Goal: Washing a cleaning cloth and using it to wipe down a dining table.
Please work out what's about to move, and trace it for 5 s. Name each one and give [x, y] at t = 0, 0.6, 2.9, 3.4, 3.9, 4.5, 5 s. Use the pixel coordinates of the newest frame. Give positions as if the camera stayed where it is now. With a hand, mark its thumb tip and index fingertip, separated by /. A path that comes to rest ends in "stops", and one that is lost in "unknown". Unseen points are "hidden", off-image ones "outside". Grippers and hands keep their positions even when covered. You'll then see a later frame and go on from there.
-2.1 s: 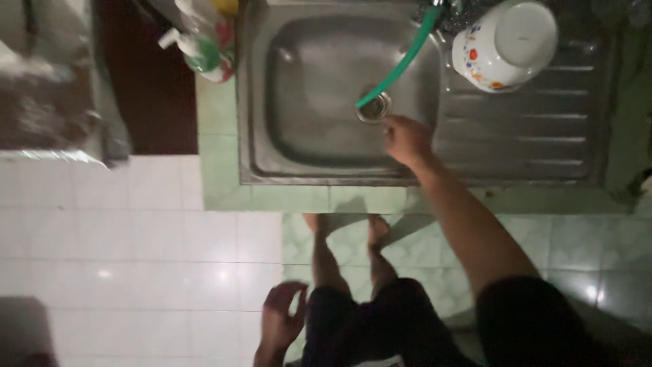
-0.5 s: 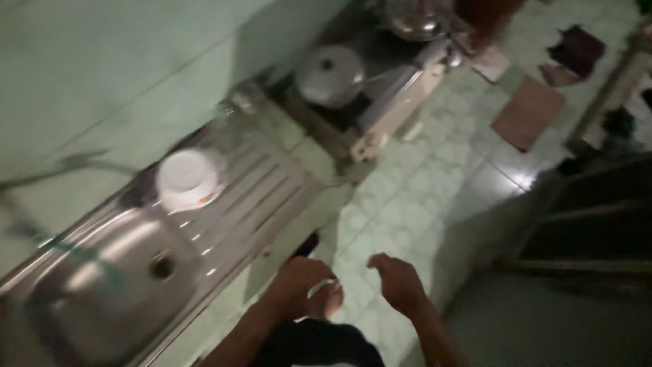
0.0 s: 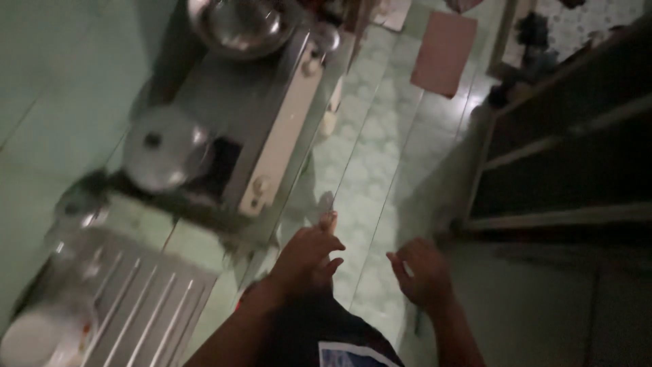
left hand: [340, 263]/[341, 250] [427, 32]/[424, 12] unknown
right hand: [390, 257]/[400, 261] [461, 57]/[462, 56] [302, 35]/[299, 35] [292, 23]/[293, 26] outside outside outside

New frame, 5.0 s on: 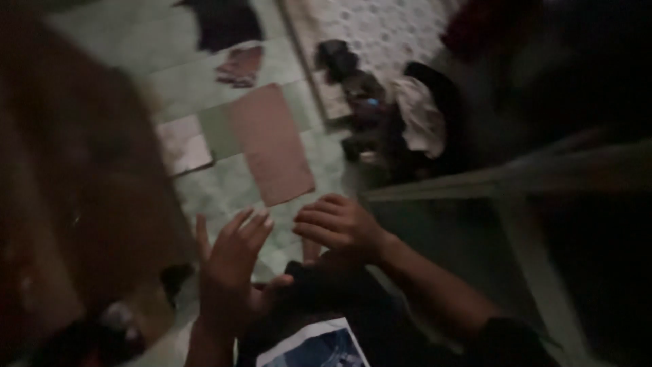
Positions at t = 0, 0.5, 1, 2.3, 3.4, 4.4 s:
beige cleaning cloth: [420, 116] [420, 116] [420, 116] [580, 366] outside outside
left hand: [295, 276]/[270, 225] [405, 282]/[361, 244] [555, 262]/[482, 210] [481, 312]/[456, 295] [486, 328]/[461, 327] outside
right hand: [304, 263]/[298, 230] [399, 242]/[388, 223] [409, 101]/[396, 94] [494, 269]/[461, 279] [494, 340]/[482, 354] outside

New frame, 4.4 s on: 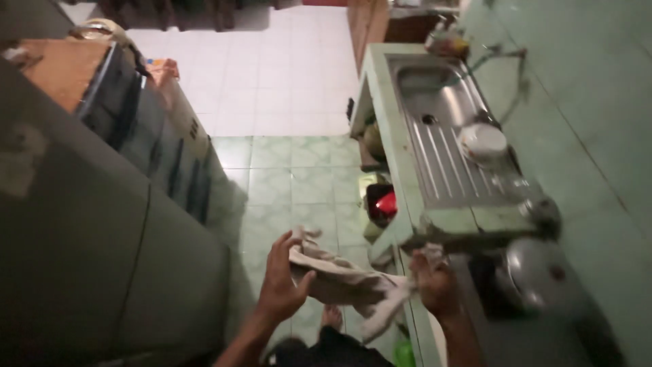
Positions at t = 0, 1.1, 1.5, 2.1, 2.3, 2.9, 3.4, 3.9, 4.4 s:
beige cleaning cloth: [351, 283] [347, 84] [379, 31] [404, 64] [407, 95] [408, 99] [407, 106] [419, 110] [412, 101]
chrome faucet handle: [491, 51] [491, 51] [498, 45] [498, 37] stops
left hand: [312, 270]/[303, 239] [336, 41]/[345, 39] [403, 0]/[409, 13] [413, 27]/[419, 38] [416, 63]/[416, 62] [411, 73]/[428, 63] [413, 86]/[415, 94] [420, 95]/[426, 98] [416, 83]/[425, 80]
right hand: [414, 255]/[407, 263] [442, 64]/[457, 59] [492, 27]/[508, 22] [444, 62]/[447, 60] [414, 77]/[418, 80] [416, 101]/[412, 105] [415, 87]/[422, 85] [425, 73]/[428, 75] [422, 83]/[428, 87]

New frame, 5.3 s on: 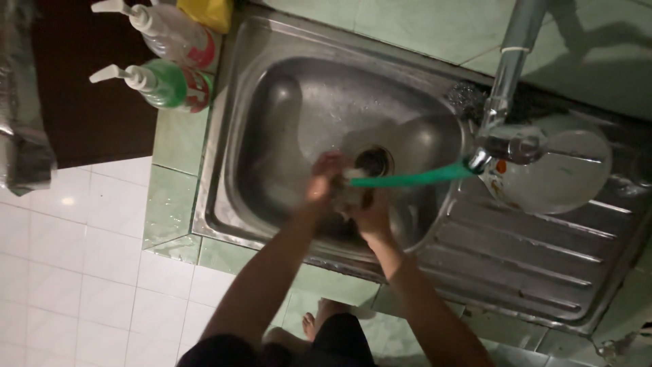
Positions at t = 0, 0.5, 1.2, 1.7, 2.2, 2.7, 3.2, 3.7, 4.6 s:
beige cleaning cloth: [348, 191] [336, 178] [339, 184] [314, 188] [288, 199] [313, 238] [313, 255] [326, 257] [323, 243]
chrome faucet handle: [517, 145] [517, 145] [517, 145] [504, 145] [501, 155] stops
left hand: [339, 167]/[341, 157] [324, 167]/[328, 160] [341, 170]/[342, 168] [323, 192]/[321, 178] [295, 205]/[296, 186] [319, 242]/[317, 227] [320, 257]/[320, 240] [311, 251]/[316, 201] [325, 263]/[321, 227]
right hand: [347, 200]/[352, 184] [336, 186]/[341, 170] [345, 208]/[342, 186] [485, 178]/[505, 178] [479, 211]/[502, 194] [491, 214]/[513, 203] [521, 245]/[532, 218] [312, 286]/[348, 202] [324, 256]/[331, 237]

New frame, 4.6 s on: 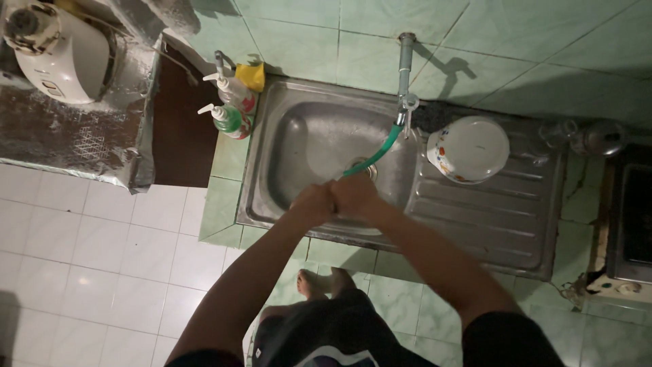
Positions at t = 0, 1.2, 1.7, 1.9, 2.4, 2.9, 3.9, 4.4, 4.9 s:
beige cleaning cloth: [334, 200] [286, 204] [95, 270] [71, 310] outside outside outside outside outside
left hand: [336, 212]/[332, 191] [233, 212]/[255, 204] [53, 261]/[87, 243] outside/[1, 293] outside outside outside outside outside
right hand: [336, 208]/[339, 194] [306, 204]/[310, 189] [213, 257]/[215, 226] [128, 314]/[131, 268] outside outside outside outside outside

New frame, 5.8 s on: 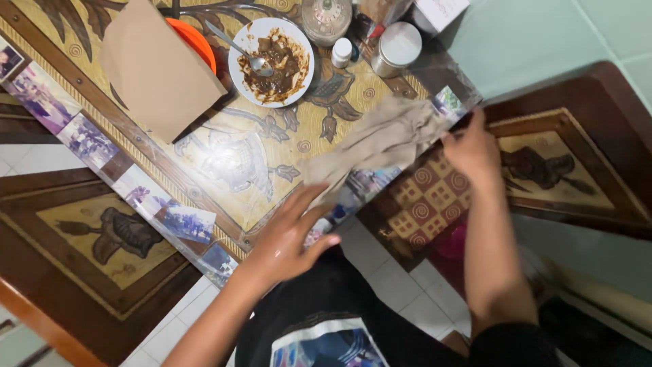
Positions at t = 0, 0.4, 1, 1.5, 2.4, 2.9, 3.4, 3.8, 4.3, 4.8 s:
beige cleaning cloth: [379, 145] [378, 128] [335, 144] [410, 100] [325, 136] [325, 137] [332, 127] [248, 35] [294, 98] [249, 49]
white bowl of food with spoon: [271, 62] [271, 62] [271, 62] [271, 62] [271, 62] [274, 59] [241, 105] [205, 193] [225, 192] [233, 215]
left hand: [339, 240]/[331, 204] [289, 246]/[285, 226] [282, 242]/[280, 226] [232, 273]/[226, 264] [266, 179]/[265, 172] [257, 94]/[257, 86] [209, 142]/[205, 128] [183, 230]/[180, 220] [200, 230]/[195, 216] [213, 253]/[205, 239]
right hand: [439, 130]/[459, 105] [359, 125]/[394, 95] [319, 203]/[317, 164] [382, 115]/[407, 90] [327, 168]/[309, 147] [320, 162]/[304, 140] [305, 150]/[290, 127] [230, 55]/[228, 19] [271, 112]/[281, 81] [240, 78]/[228, 52]

